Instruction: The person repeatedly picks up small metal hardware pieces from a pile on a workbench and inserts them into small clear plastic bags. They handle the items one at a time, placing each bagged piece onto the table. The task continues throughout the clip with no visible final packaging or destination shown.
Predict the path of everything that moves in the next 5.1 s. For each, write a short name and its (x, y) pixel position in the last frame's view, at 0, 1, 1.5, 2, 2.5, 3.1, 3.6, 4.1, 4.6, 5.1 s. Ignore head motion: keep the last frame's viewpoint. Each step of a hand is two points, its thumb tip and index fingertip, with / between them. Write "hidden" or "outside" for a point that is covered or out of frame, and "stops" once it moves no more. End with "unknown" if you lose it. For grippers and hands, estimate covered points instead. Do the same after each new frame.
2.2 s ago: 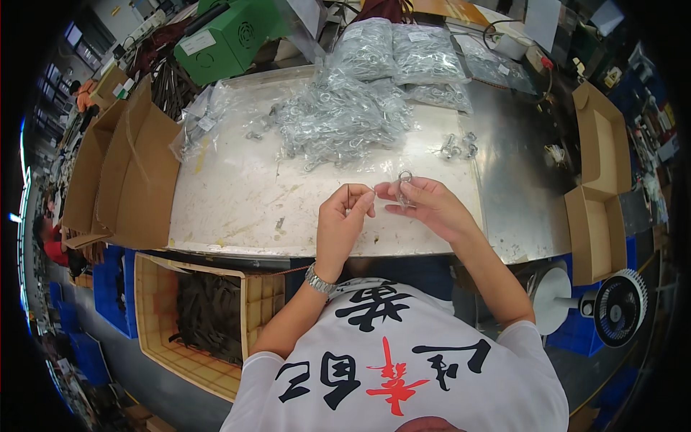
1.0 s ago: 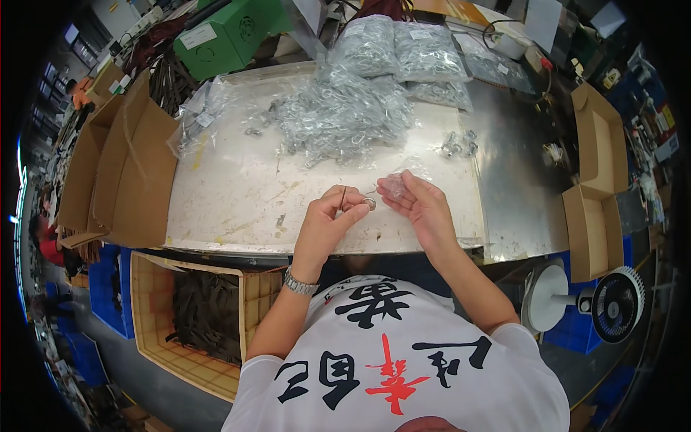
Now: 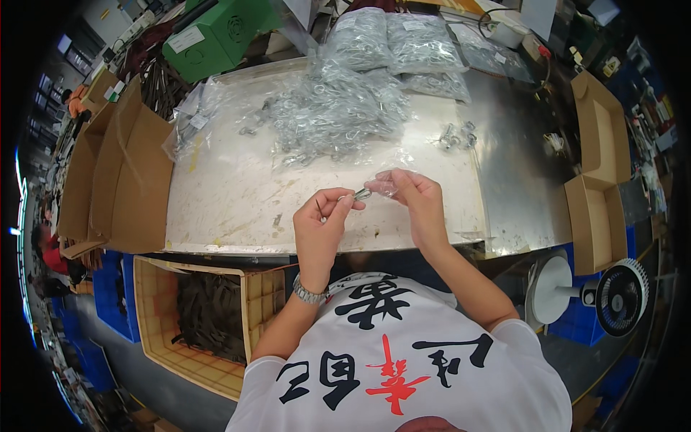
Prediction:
thin metal pick tool: (321, 212) (326, 219) (334, 210) (332, 199) (342, 223) (352, 185) (385, 192) (362, 190) (366, 193) (369, 194)
metal snap hook: (360, 195) (363, 196) (370, 191) (380, 211) (379, 225) (385, 208) (388, 203) (456, 147) hidden hidden
small clear plastic bag: (385, 187) (384, 184) (380, 188) (380, 186) (365, 209) (375, 207) (386, 213) (455, 147) hidden hidden
left hand: (349, 198)/(352, 194) (352, 199)/(354, 195) (360, 196)/(359, 182) (358, 199)/(369, 193) (372, 215)/(373, 214) (350, 200)/(360, 183) (378, 205)/(385, 184) (362, 198)/(374, 196) (365, 203)/(375, 201) (370, 205)/(377, 201)
right hand: (397, 170)/(379, 178) (398, 167)/(377, 175) (385, 183)/(368, 178) (383, 206)/(367, 188) (385, 211)/(372, 232) (392, 211)/(383, 221) (392, 207)/(385, 213) (456, 154)/(452, 147) (402, 111)/(414, 107) (411, 116)/(416, 116)

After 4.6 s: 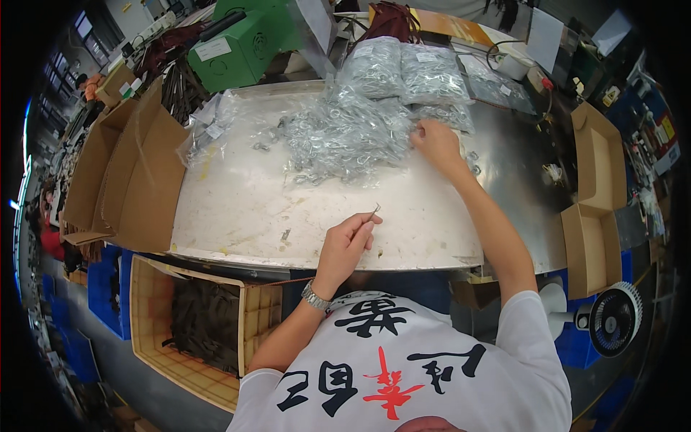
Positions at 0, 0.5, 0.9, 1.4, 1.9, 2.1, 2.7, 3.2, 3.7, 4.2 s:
thin metal pick tool: (371, 216) (374, 217) (354, 182) (346, 182) (355, 199) (355, 198) (377, 211) (354, 197) (362, 212) (357, 213)
metal snap hook: hidden hidden (395, 182) (386, 189) (381, 213) (381, 199) (394, 214) (397, 222) (389, 205) (379, 209)
small clear plastic bag: hidden hidden (388, 180) (379, 191) (383, 214) (382, 203) (395, 215) (386, 211) (396, 202) (401, 207)
left hand: (370, 225)/(379, 224) (375, 227)/(382, 224) (359, 186)/(370, 185) (364, 186)/(368, 190) (374, 201)/(373, 203) (373, 203)/(376, 207) (377, 212)/(373, 212) (377, 201)/(382, 201) (385, 215)/(394, 217) (381, 218)/(386, 217)
right hand: (409, 140)/(421, 136) (418, 144)/(422, 145) (402, 173)/(400, 177) (386, 193)/(385, 188) (391, 216)/(389, 211) (394, 205)/(392, 202) (390, 219)/(384, 217) (394, 221)/(389, 231) (402, 184)/(372, 190) (411, 198)/(389, 202)

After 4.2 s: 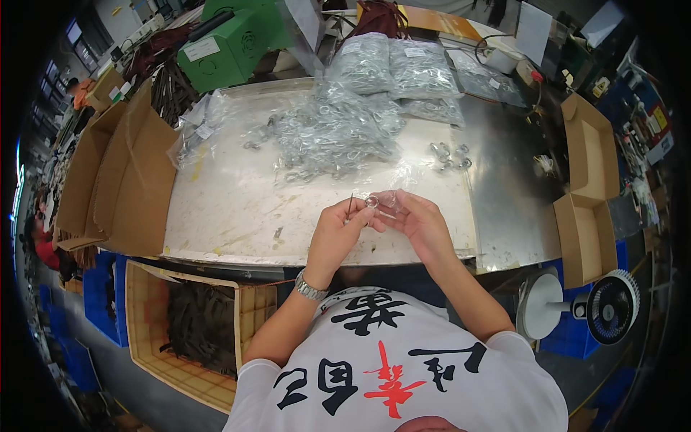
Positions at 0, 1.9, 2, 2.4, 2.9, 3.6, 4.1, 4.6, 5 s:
thin metal pick tool: (349, 208) (342, 212) (340, 211) (353, 208) (347, 210) (344, 233) hidden hidden hidden
metal snap hook: (370, 203) (369, 205) (369, 205) (386, 201) (382, 242) (377, 241) (375, 240) (377, 233) (380, 237)
small clear plastic bag: (393, 201) (396, 189) (396, 189) (397, 192) (375, 218) (366, 230) (372, 239) (369, 231) (371, 238)
left hand: (373, 212)/(378, 211) (371, 209)/(369, 189) (371, 208)/(370, 188) (380, 211)/(383, 193) (373, 218)/(373, 223) (365, 224)/(369, 231) (358, 241)/(360, 250) (370, 232)/(372, 222) (373, 234)/(379, 229)
right hand: (403, 191)/(381, 196) (393, 196)/(370, 200) (393, 196)/(371, 201) (388, 206)/(377, 224) (380, 232)/(379, 256) (380, 233)/(376, 252) (382, 234)/(375, 250) (384, 231)/(380, 245) (390, 234)/(383, 253)

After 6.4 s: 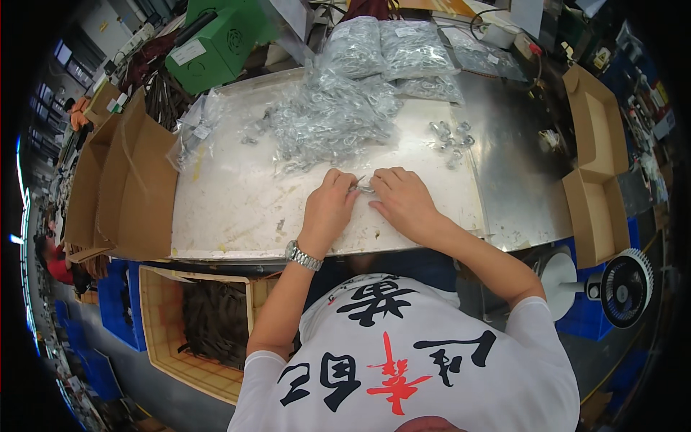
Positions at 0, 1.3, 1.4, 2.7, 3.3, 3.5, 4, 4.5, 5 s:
thin metal pick tool: (357, 181) (372, 200) (370, 201) (361, 206) (342, 208) (339, 209) stops
metal snap hook: (365, 187) (387, 223) (381, 222) (383, 200) (369, 210) (369, 203) (367, 198) stops
small clear plastic bag: (365, 186) (380, 214) (376, 213) (387, 186) (392, 182) (388, 183) (389, 180) (388, 175) (386, 189)
left hand: (357, 191)/(353, 183) (371, 202)/(361, 205) (370, 202)/(363, 204) (381, 211)/(389, 210) (368, 211)/(374, 207) (363, 205)/(368, 198) (361, 203)/(361, 191) (357, 200)/(356, 185) (360, 204)/(358, 187)
right hand: (376, 202)/(377, 187) (373, 215)/(372, 227) (375, 215)/(373, 227) (396, 180)/(376, 183) (401, 175)/(382, 179) (397, 175)/(378, 180) (394, 181)/(379, 174) (386, 183)/(375, 177) (397, 179)/(377, 182)

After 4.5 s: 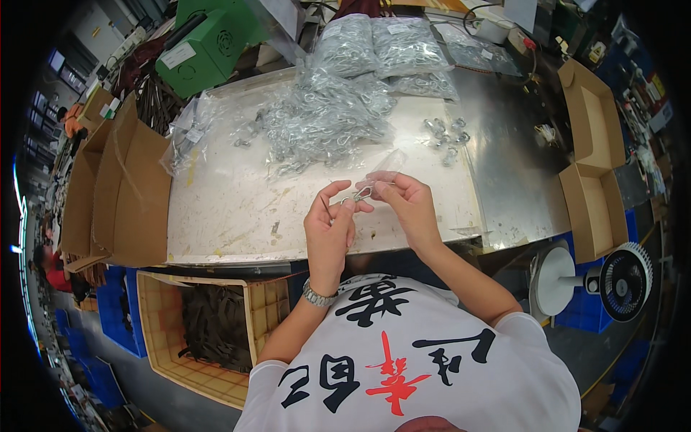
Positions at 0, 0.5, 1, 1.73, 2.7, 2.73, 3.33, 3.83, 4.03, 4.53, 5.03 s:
thin metal pick tool: (328, 212) (329, 213) (341, 213) (334, 203) (331, 191) (333, 192) (373, 197) (361, 195) (366, 194) (334, 180) (337, 190)
metal snap hook: (360, 195) (361, 197) (367, 200) (371, 228) (375, 219) (375, 217) (376, 206) hidden hidden hidden hidden
small clear plastic bag: (382, 175) (380, 189) (378, 185) (357, 208) (362, 219) (362, 218) (375, 215) hidden hidden hidden hidden
metal snap hook: hidden hidden hidden hidden hidden hidden hidden hidden hidden (388, 150) (370, 190)
small clear plastic bag: hidden hidden hidden hidden hidden hidden hidden hidden hidden (384, 150) (366, 193)
left hand: (352, 200)/(350, 186) (355, 204)/(353, 187) (362, 206)/(360, 187) (361, 208)/(364, 210) (335, 209)/(340, 189) (337, 211)/(345, 191) (367, 210)/(374, 195) (365, 205)/(372, 205) (368, 206)/(375, 206) (353, 187)/(361, 184) (359, 189)/(346, 212)
right hand: (380, 183)/(369, 177) (392, 178)/(371, 182) (381, 190)/(362, 193) (370, 216)/(364, 237) (380, 217)/(376, 234) (380, 217)/(375, 234) (382, 211)/(378, 223) (419, 118)/(409, 104) (401, 109)/(395, 100) (399, 154)/(401, 161) (377, 184)/(374, 192)

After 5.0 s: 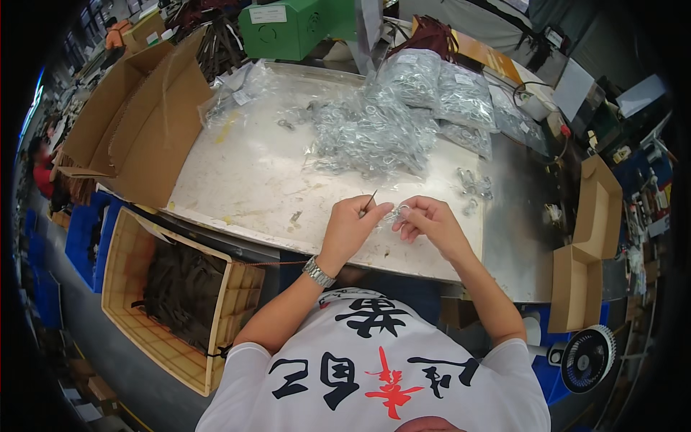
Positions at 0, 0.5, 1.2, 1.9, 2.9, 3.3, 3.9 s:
thin metal pick tool: (368, 202) (362, 198) (363, 213) (372, 210) (376, 210) (373, 211) (351, 201)
small clear plastic bag: (393, 214) (398, 210) (384, 214) (398, 216) (404, 208) (406, 211) (412, 203)
left hand: (389, 208)/(369, 225) (384, 202)/(388, 209) (390, 219)/(383, 215) (394, 220)/(399, 224) (399, 222)/(403, 221) (397, 224)/(399, 222) (381, 207)/(380, 207)
right hand: (405, 209)/(399, 216) (413, 204)/(406, 208) (410, 206)/(399, 206) (408, 207)/(401, 202) (419, 203)/(400, 205) stops

